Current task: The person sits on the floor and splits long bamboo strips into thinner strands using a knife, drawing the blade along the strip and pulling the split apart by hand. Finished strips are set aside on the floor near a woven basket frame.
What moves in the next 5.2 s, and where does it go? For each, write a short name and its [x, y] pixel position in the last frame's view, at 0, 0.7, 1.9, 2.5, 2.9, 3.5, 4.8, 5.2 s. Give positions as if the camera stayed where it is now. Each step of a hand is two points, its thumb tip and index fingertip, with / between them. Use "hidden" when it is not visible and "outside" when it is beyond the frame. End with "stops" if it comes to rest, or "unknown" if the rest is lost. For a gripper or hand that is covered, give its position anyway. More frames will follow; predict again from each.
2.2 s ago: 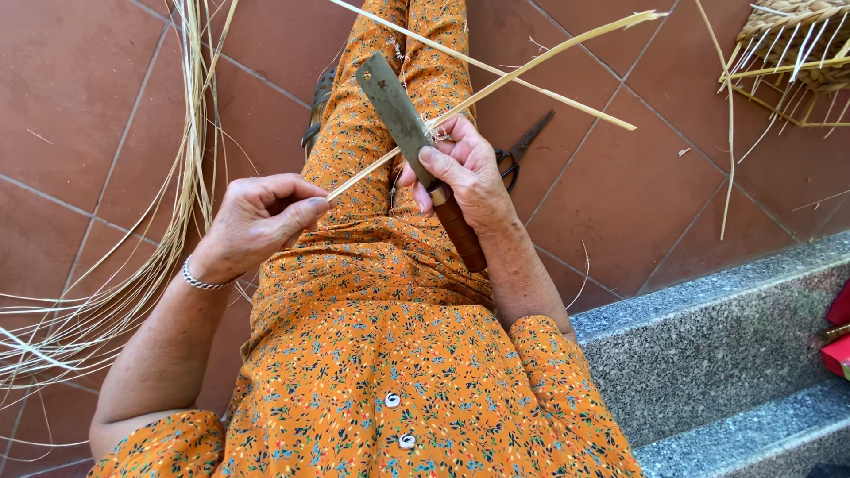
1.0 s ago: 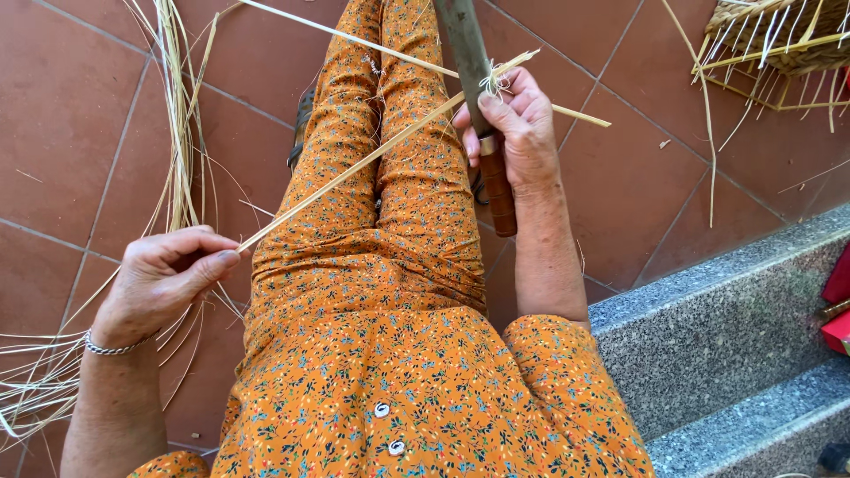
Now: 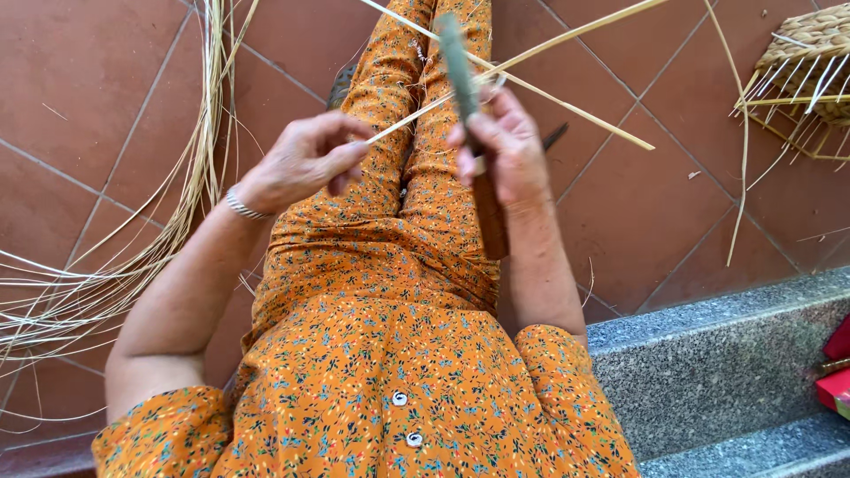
wooden-handled knife: [473, 137] [602, 102] [419, 192] [446, 169] [458, 156] [503, 127] [723, 84] [407, 182]
long thin bamboo strip: [486, 76] [496, 95] [448, 128] [452, 129] [425, 148] [433, 137] [272, 88] [400, 94]
left hand: [361, 150]/[370, 143] [318, 185]/[323, 186] [346, 216]/[353, 220] [292, 247]/[299, 251] [257, 261]/[267, 263] [203, 262]/[212, 265] [162, 198]/[169, 197] [343, 169]/[356, 164]
right hand: [477, 115]/[470, 91] [634, 73]/[635, 36] [418, 174]/[417, 162] [447, 152]/[451, 139] [462, 140]/[467, 130] [510, 108]/[516, 99] [768, 24]/[773, 22] [405, 163]/[386, 130]

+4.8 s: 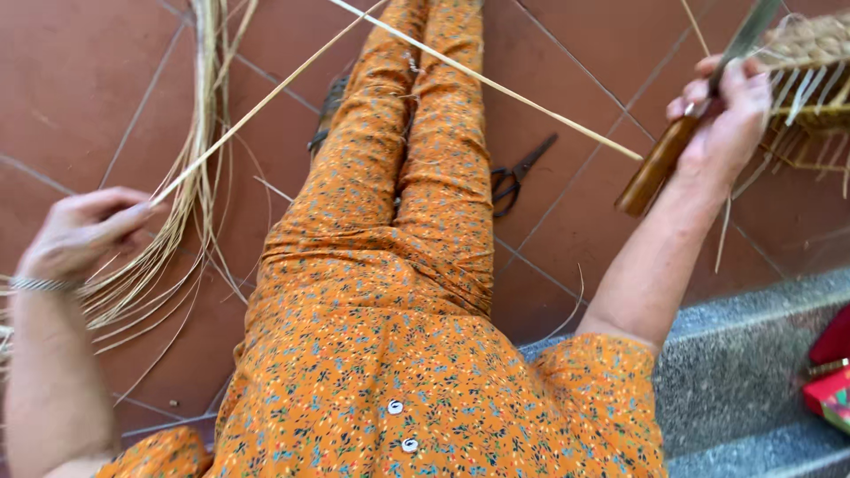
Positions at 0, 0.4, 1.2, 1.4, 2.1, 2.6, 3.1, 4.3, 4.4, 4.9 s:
wooden-handled knife: [704, 98] [398, 192] [435, 174] [385, 225] [386, 212] [399, 194] [401, 183] [421, 172] [419, 173] [381, 218]
long thin bamboo strip: [266, 98] [391, 106] [401, 130] [423, 123] [418, 134] [405, 144] [408, 140] [401, 159] [398, 161] [420, 133]
left hand: [153, 207]/[161, 206] [335, 179]/[348, 175] [310, 218]/[315, 216] [335, 209]/[341, 206] [327, 226]/[336, 229] [280, 259]/[294, 259] [267, 256]/[278, 235] [282, 260]/[293, 267] [279, 260]/[289, 269] [348, 205]/[351, 206]
right hand: [745, 42]/[750, 40] [395, 174]/[377, 142] [435, 151]/[419, 126] [378, 203]/[365, 184] [382, 193]/[379, 183] [396, 174]/[394, 163] [397, 166]/[402, 158] [422, 156]/[426, 147] [422, 156]/[428, 145] [377, 197]/[376, 187]

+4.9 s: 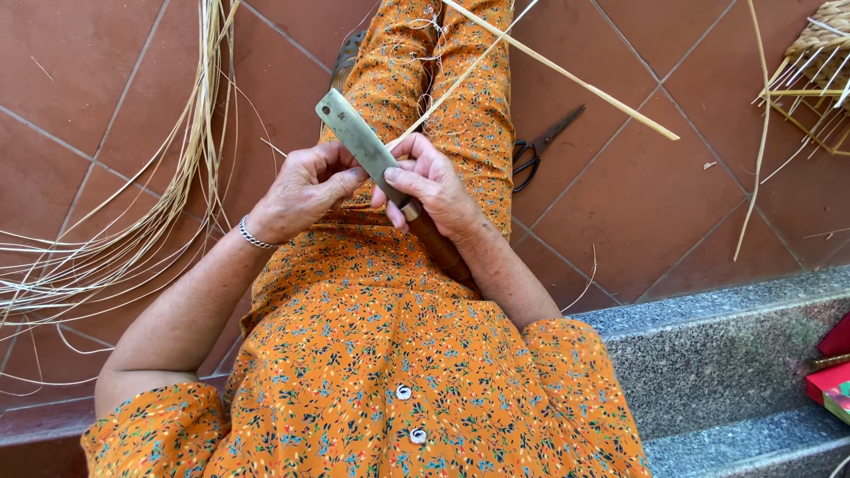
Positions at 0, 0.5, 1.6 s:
wooden-handled knife: [397, 190] [412, 173] [411, 166]
left hand: [362, 174]/[365, 175] [336, 206]/[341, 210] [335, 199]/[340, 195]
right hand: [394, 167]/[392, 156] [410, 155]/[410, 144] [409, 144]/[414, 133]

